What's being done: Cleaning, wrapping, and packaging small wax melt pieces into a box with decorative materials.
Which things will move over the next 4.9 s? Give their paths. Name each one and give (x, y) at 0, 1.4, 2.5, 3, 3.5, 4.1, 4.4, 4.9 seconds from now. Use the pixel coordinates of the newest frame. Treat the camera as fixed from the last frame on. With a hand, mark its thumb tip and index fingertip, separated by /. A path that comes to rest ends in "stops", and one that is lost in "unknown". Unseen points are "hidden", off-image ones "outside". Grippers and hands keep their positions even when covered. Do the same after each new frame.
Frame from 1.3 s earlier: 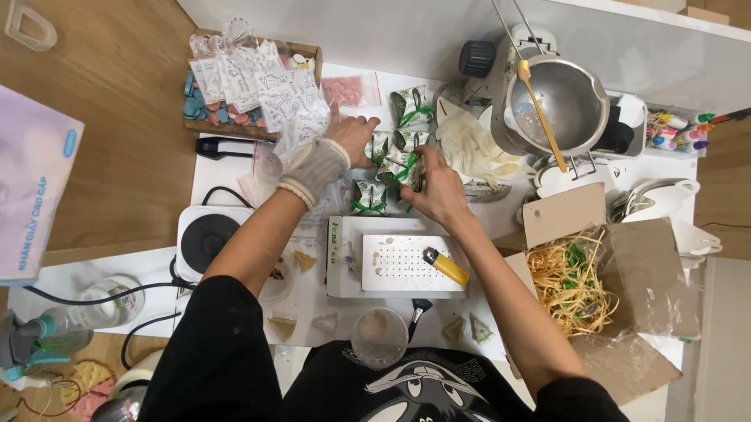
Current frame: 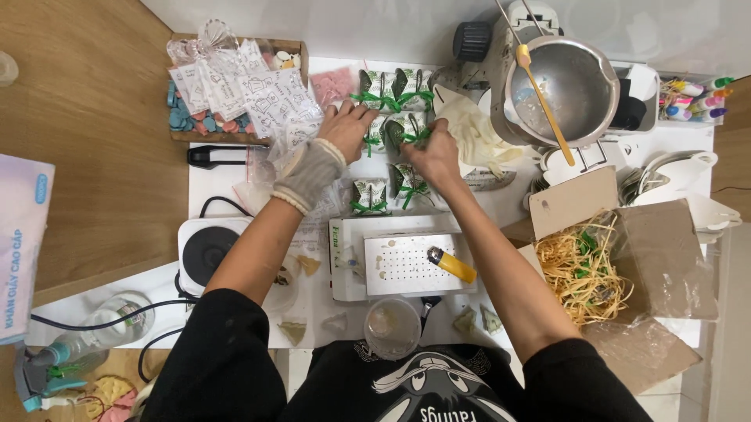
green and white ribboned gift box: (375, 88) (387, 77) (390, 82) (379, 82) stops
green and white ribboned gift box: (370, 196) (370, 196) (370, 196) (370, 196) (375, 190) (374, 165) stops
green and white ribboned gift box: (411, 183) (411, 183) (411, 183) (411, 183) (406, 173) (406, 182) (406, 197) (409, 196)
left hand: (356, 144)/(374, 111) (360, 88)/(389, 58) (369, 117)/(391, 65) (364, 162)/(367, 101) (366, 215)/(370, 179) (365, 185)/(367, 151) (364, 184)/(363, 150) (362, 178)/(364, 145)
right hand: (403, 143)/(432, 127) (429, 87)/(428, 64) (419, 152)/(429, 131) (419, 179)/(420, 153) (426, 187)/(408, 155) (414, 195)/(411, 167) (424, 194)/(402, 185) (422, 143)/(426, 116)

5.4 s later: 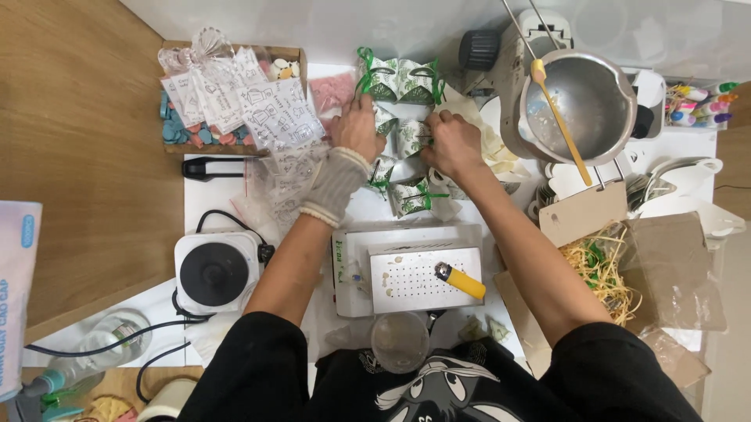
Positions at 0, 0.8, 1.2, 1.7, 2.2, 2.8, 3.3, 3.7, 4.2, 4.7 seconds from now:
green and white ribboned gift box: (381, 124) (387, 115) (369, 110) stops
green and white ribboned gift box: (412, 137) (418, 115) (412, 112) stops
green and white ribboned gift box: (379, 173) (379, 173) (389, 166) (385, 160) (383, 148) (383, 142) (360, 162) stops
green and white ribboned gift box: (411, 197) (411, 197) (415, 194) (420, 182) (420, 145) (421, 147) (404, 163) stops
left hand: (377, 139)/(362, 95) (372, 133)/(385, 97) (373, 188)/(396, 149) (398, 177)/(383, 134) (363, 174)/(378, 136) (369, 158)/(385, 124) (378, 186)/(375, 137) (329, 296)/(307, 267) (335, 371)/(324, 348) (358, 395)/(348, 375)
right hand: (429, 152)/(433, 122) (431, 127)/(430, 101) (430, 201)/(416, 174) (436, 199)/(427, 166) (426, 165)/(434, 128) (430, 175)/(441, 138) (493, 253)/(505, 231) (473, 323)/(475, 311) (408, 366)/(419, 336) (531, 370)/(531, 361)

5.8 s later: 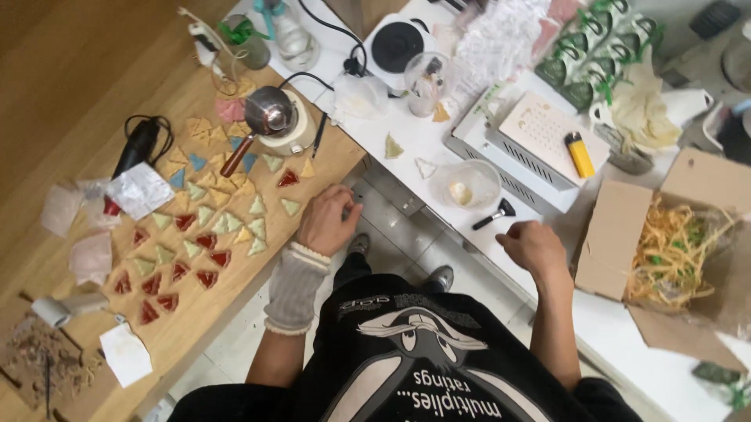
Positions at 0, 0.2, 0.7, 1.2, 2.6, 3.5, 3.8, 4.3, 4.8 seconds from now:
pale green tree-shaped wax melt: (515, 240) (513, 239) (508, 232) (474, 210) (195, 278) (519, 183) (516, 191) (544, 184) (590, 207)
left hand: (357, 204)/(346, 207) (365, 187)/(354, 189) (466, 210)/(468, 198) (470, 206)/(481, 194) (175, 288)/(178, 278) (519, 173)/(527, 167) (515, 183)/(523, 177) (544, 173)/(550, 171) (599, 195)/(604, 195)
right hand: (500, 240)/(508, 239) (517, 242)/(529, 228) (500, 241)/(524, 220) (485, 219)/(487, 203) (332, 212)/(332, 210) (658, 249)/(652, 242) outside/(747, 198) outside outside

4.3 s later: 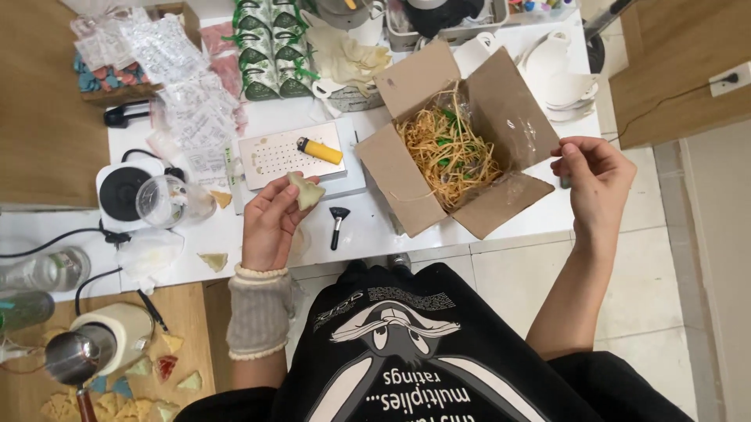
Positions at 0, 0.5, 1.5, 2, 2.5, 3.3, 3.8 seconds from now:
pale green tree-shaped wax melt: (306, 191) (353, 177) (146, 275) (194, 175) (165, 178) outside outside
cardboard box of shredded paper: (458, 147) (458, 147) (458, 147) (469, 137) (466, 127) (467, 106) (467, 106)
left hand: (288, 190)/(300, 179) (339, 171)/(350, 161) (125, 282)/(129, 270) (177, 174)/(184, 169) (148, 176)/(156, 169) outside outside
right hand: (566, 148)/(562, 145) (610, 190)/(604, 187) (382, 137)/(379, 134) (369, 168)/(375, 100) (400, 117)/(398, 98) (272, 193)/(269, 191) (224, 289)/(220, 283)

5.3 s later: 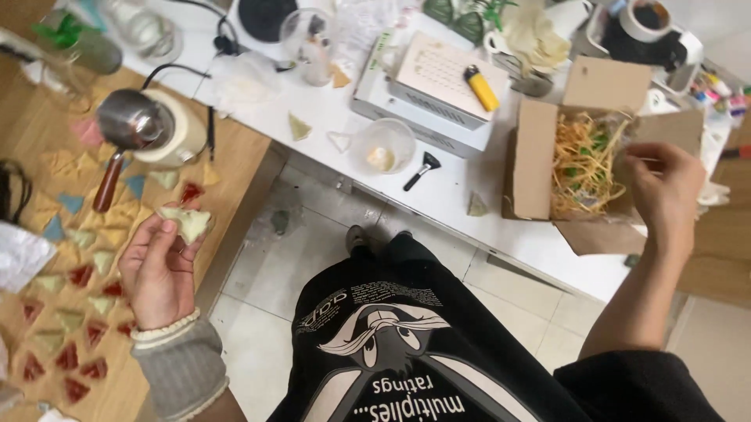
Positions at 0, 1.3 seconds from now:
pale green tree-shaped wax melt: (188, 223) (478, 144)
left hand: (167, 224)/(173, 209) (472, 133)/(472, 119)
right hand: (630, 162)/(631, 152) (706, 146)/(701, 145)

